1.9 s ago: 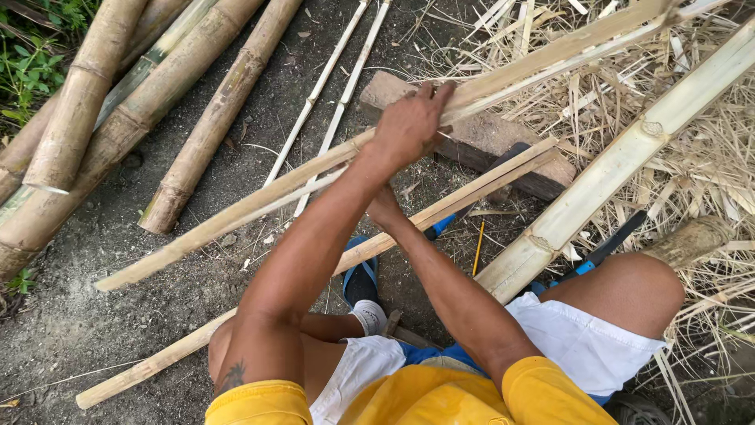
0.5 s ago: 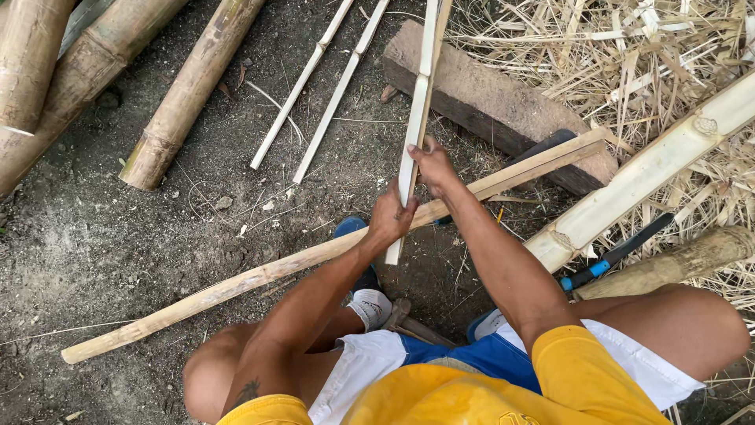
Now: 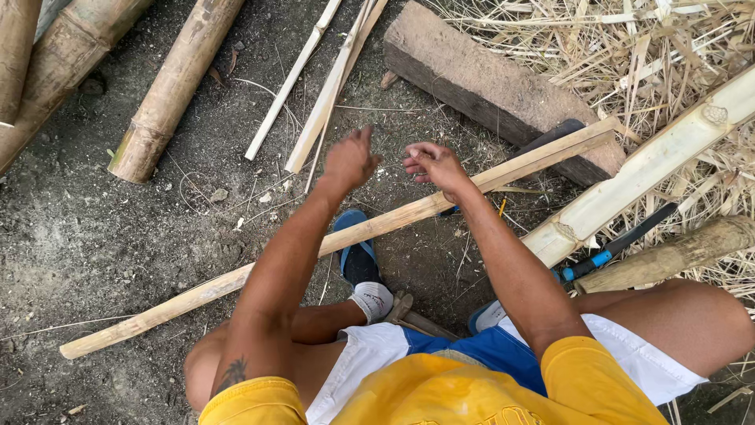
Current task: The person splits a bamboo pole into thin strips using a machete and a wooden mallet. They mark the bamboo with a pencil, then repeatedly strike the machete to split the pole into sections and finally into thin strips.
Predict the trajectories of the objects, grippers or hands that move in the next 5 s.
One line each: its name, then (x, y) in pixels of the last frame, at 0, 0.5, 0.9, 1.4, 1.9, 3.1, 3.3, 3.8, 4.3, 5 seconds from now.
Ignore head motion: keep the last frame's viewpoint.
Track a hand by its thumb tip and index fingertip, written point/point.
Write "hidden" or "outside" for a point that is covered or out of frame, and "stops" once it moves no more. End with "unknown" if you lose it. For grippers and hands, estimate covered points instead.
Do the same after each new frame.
long split bamboo slat: (352, 235) (393, 192) (434, 161) (446, 207) (471, 131) (465, 86) (447, 108) (467, 123) (531, 122) (417, 36)
left hand: (383, 164)/(369, 132) (457, 175)/(453, 154) (541, 77)/(510, 99) outside/(420, 9) (423, 166)/(400, 164) unknown
right hand: (414, 153)/(408, 149) (488, 155)/(476, 161) (543, 111)/(528, 97) (543, 119)/(524, 127) (622, 90)/(578, 66) outside outside (625, 15)/(560, 32) (671, 34)/(593, 34) (434, 98)/(446, 71)

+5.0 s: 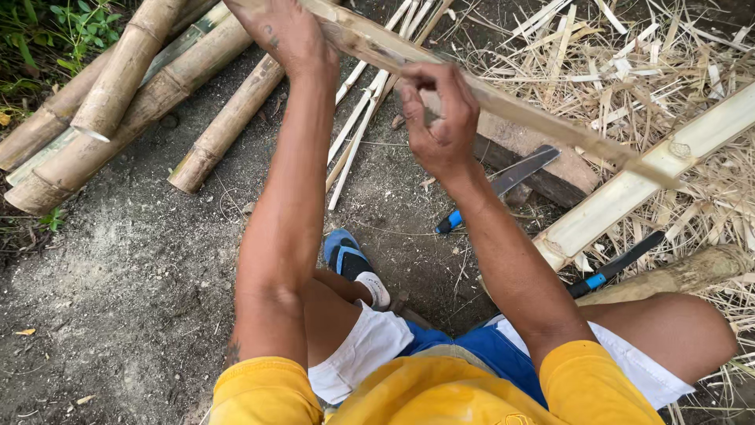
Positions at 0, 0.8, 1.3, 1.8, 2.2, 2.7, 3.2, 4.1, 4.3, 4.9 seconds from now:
long split bamboo slat: (395, 53) (433, 150) (441, 160) (388, 103) (398, 94) (387, 110) stops
wide half bamboo pole: (675, 153) (675, 153) (675, 153) (675, 153) (675, 153) (675, 153) (675, 153) (653, 47) (635, 19) (610, 17)
broad machete with blue handle: (501, 184) (501, 184) (501, 184) (501, 184) (501, 184) (578, 188) outside (706, 221) (684, 201) (467, 298)
left hand: outside (389, 200)/(381, 145) (361, 223)/(354, 203) (363, 172)/(350, 139) (370, 165)/(367, 132) (473, 256)/(469, 254) (499, 287)/(496, 276) (465, 78)/(439, 73) (472, 39)/(433, 38) (457, 36)/(435, 23)
right hand: (401, 87)/(410, 70) (457, 127)/(459, 122) (475, 142)/(461, 143) (452, 169)/(443, 168) (508, 218)/(514, 226) (516, 219)/(516, 219) (634, 253)/(637, 245) (610, 230)/(640, 198) (626, 217)/(651, 183) (569, 197)/(565, 182)

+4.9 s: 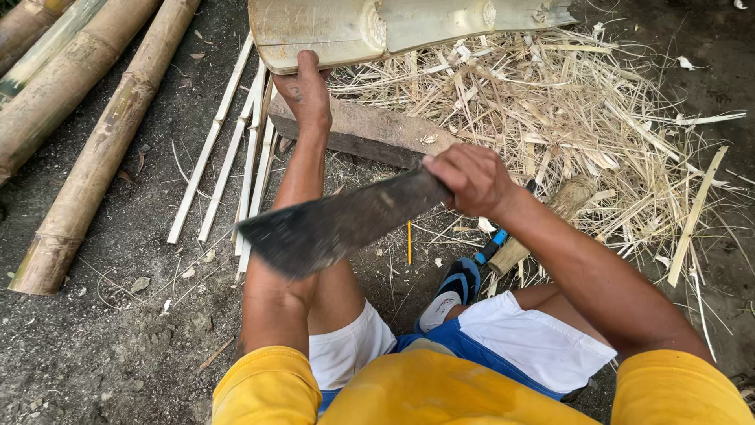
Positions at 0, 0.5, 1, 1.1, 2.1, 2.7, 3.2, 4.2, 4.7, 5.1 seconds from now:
wide half bamboo pole: (419, 21) (417, 23) (444, 25) (442, 27) (440, 27) (380, 32) (265, 35) (281, 63) stops
broad machete with blue handle: (377, 210) (388, 116) (466, 128) (441, 123) (578, 109) (479, 135) (476, 147) (434, 156) (515, 122) (508, 106)
left hand: (308, 55)/(285, 48) (309, 54)/(301, 52) (335, 57)/(296, 57) (333, 59)/(305, 49) (344, 54)/(301, 54) (277, 58)/(228, 60) (268, 51)/(210, 63) (299, 60)/(272, 58) (298, 62)/(269, 60) (312, 68)/(304, 58)
right hand: (440, 155)/(432, 142) (445, 166)/(439, 142) (480, 173)/(478, 170) (485, 178)/(481, 152) (599, 151)/(599, 147) (490, 181)/(490, 171) (480, 186)/(482, 175) (450, 195)/(444, 183) (535, 140)/(541, 138) (529, 139)/(534, 143)

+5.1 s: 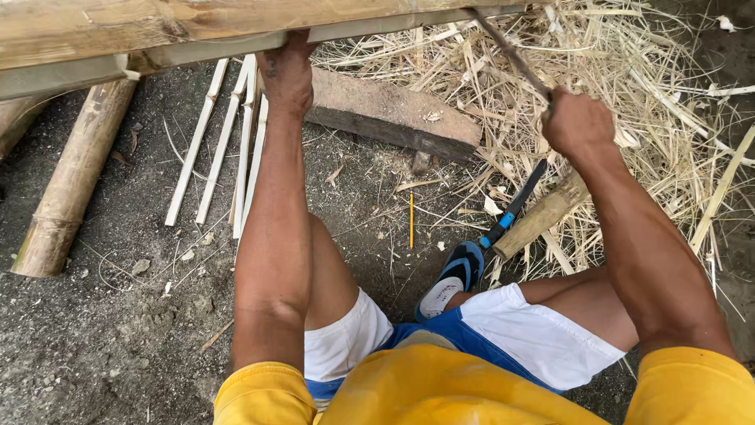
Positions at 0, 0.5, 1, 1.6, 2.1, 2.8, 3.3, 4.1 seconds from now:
wide half bamboo pole: (277, 20) (285, 46) (318, 107) (320, 133) (343, 163) (306, 176) (313, 185) (299, 194)
broad machete with blue handle: (531, 77) (441, 111) (493, 186) (447, 181) stops
left hand: (314, 31)/(305, 19) (323, 58)/(331, 70) (313, 132)/(319, 132) (354, 136)/(350, 123) (284, 190)/(262, 172) (308, 211)/(291, 163) (401, 109)/(372, 82) (369, 151)/(378, 90)
right hand: (552, 116)/(556, 120) (479, 145)/(476, 134) (474, 204)/(506, 192) (383, 163)/(382, 163) (425, 126)/(418, 133) (393, 94)/(400, 103) (406, 114)/(404, 104) (408, 118)/(397, 116)

